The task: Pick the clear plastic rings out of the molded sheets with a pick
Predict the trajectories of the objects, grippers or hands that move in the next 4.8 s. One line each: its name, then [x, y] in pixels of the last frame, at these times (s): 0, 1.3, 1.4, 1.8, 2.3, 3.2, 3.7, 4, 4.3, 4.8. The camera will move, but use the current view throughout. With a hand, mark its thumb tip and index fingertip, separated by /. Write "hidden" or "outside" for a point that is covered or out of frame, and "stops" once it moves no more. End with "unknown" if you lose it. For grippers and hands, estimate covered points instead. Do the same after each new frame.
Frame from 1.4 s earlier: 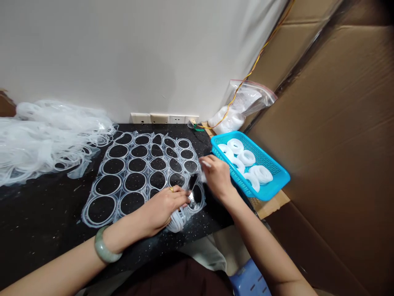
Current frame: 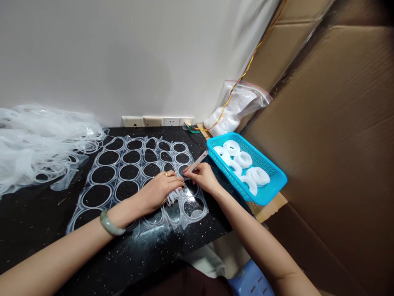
flat metal pick: [196, 163] [198, 142] [207, 129] [192, 144] [191, 149] [192, 151] [192, 151] [186, 156] [183, 150] [203, 116]
bunch of clear plastic rings: [173, 196] [172, 199] [172, 199] [171, 188] [171, 187] [170, 188] [170, 189] [169, 188] [170, 188] [168, 184]
left hand: [177, 185]/[187, 188] [173, 190]/[185, 195] [174, 191]/[184, 196] [174, 178]/[183, 180] [170, 178]/[182, 176] [170, 179]/[183, 176] [166, 180]/[182, 176] [168, 179]/[183, 178] [169, 179]/[182, 178] [169, 173]/[181, 172]
right hand: [184, 174]/[183, 174] [196, 141]/[194, 145] [204, 130]/[201, 133] [187, 150]/[185, 151] [178, 161]/[178, 162] [179, 162]/[179, 163] [180, 162]/[179, 163] [180, 164]/[178, 164] [184, 151]/[182, 153] [196, 123]/[194, 124]

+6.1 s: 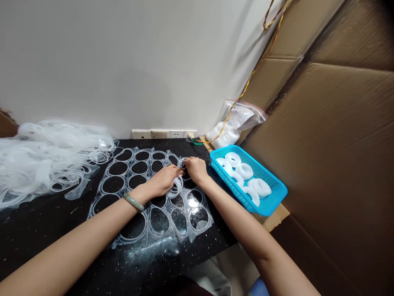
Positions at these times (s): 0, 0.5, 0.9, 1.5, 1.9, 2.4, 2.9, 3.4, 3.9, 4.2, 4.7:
flat metal pick: [185, 162] [215, 115] [198, 146] [207, 170] [183, 163] [107, 165] hidden outside [182, 191] [192, 183] [184, 178]
clear molded plastic sheet: [151, 192] [152, 191] [153, 196] [153, 196] [157, 195] [143, 206] outside outside outside stops
bunch of clear plastic rings: [175, 186] [174, 186] [165, 177] [97, 245] [98, 241] [97, 239] hidden outside [148, 211] [147, 203] [143, 203]
left hand: [177, 177]/[187, 178] [176, 177]/[186, 176] [176, 169]/[173, 151] [114, 225]/[126, 215] [105, 229]/[113, 226] [93, 232]/[108, 224] unknown
right hand: [186, 161]/[185, 165] [209, 123]/[207, 124] [183, 157]/[184, 157] [192, 170]/[188, 169] [179, 160]/[178, 158] [116, 170]/[122, 162] unknown

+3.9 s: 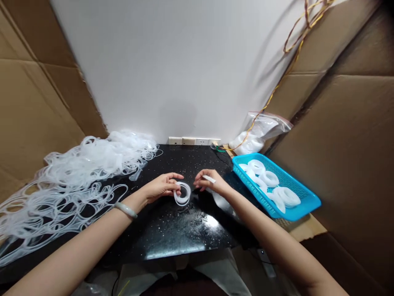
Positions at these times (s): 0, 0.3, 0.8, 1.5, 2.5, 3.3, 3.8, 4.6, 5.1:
bunch of clear plastic rings: [182, 193] [180, 189] [177, 189] [182, 184] [181, 181] [179, 179] [176, 181] [184, 179] [192, 182]
left hand: [181, 188]/[182, 178] [179, 179]/[181, 176] [175, 182]/[175, 176] [171, 178]/[169, 175] [158, 170]/[157, 168] [151, 170]/[151, 166] [152, 170]/[150, 167] [166, 175]/[166, 174] [192, 178]/[189, 175]
right hand: [196, 183]/[197, 180] [223, 175]/[213, 168] [182, 183]/[177, 184] [195, 179]/[195, 178] [205, 175]/[205, 177] [206, 170]/[208, 173] [202, 174]/[204, 175] [205, 171]/[208, 172] [204, 177]/[205, 175]

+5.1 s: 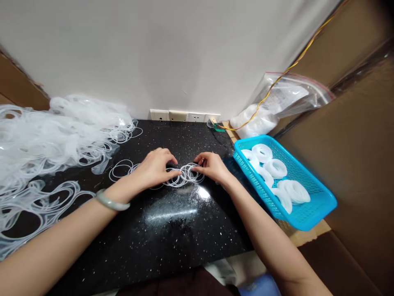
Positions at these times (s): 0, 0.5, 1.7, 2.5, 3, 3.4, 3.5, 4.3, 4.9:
bunch of clear plastic rings: [179, 176] [180, 175] [175, 169] [171, 168] [173, 175] [172, 172] [172, 172] [168, 175] [170, 175]
left hand: [179, 171]/[175, 166] [182, 167]/[180, 165] [168, 147]/[166, 147] [152, 152]/[151, 150] [166, 168]/[164, 170] [163, 159]/[161, 161] [166, 161]/[163, 164] [150, 187]/[147, 190] [137, 174]/[136, 172]
right hand: [195, 167]/[196, 165] [201, 162]/[200, 163] [205, 153]/[204, 152] [205, 152]/[204, 150] [185, 175]/[186, 177] [199, 184]/[198, 186] [199, 180]/[198, 182] [193, 175]/[192, 176] [195, 173]/[195, 174]

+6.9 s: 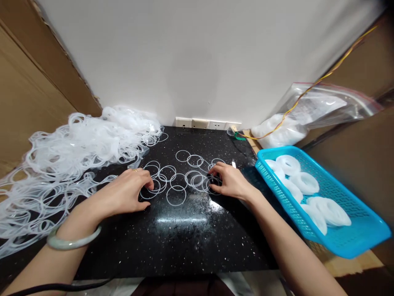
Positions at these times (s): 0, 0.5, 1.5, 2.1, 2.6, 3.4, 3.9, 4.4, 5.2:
bunch of clear plastic rings: [185, 177] [180, 177] [181, 184] [180, 176] [181, 177] [184, 168] [185, 162] [192, 167] [186, 166]
left hand: [149, 201]/[151, 191] [144, 199]/[144, 200] [146, 168]/[151, 169] [163, 170]/[166, 169] [154, 169]/[161, 168] [161, 169]/[165, 169] [171, 164]/[174, 162] [191, 164]/[197, 156] [184, 165]/[193, 164]
right hand: [212, 185]/[210, 176] [211, 181]/[204, 180] [185, 180]/[182, 175] [190, 173]/[188, 171] [190, 176]/[190, 173] [192, 160]/[188, 158] [191, 155]/[191, 154] [196, 167]/[196, 163] [219, 165]/[219, 164]

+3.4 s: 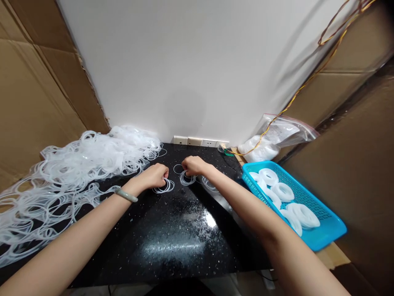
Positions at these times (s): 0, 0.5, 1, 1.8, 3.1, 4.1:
bunch of clear plastic rings: [182, 180] [183, 174] [189, 178] [184, 177] [193, 180] [297, 214]
left hand: [161, 180]/[165, 181] [172, 175]/[174, 173] [189, 175]/[193, 168] [182, 176]/[190, 175] [196, 179]/[200, 166] [209, 212]/[210, 207]
right hand: [188, 173]/[185, 171] [188, 168]/[188, 167] [193, 177]/[192, 174] [212, 177]/[212, 176] [196, 183]/[194, 170] [309, 213]/[302, 211]

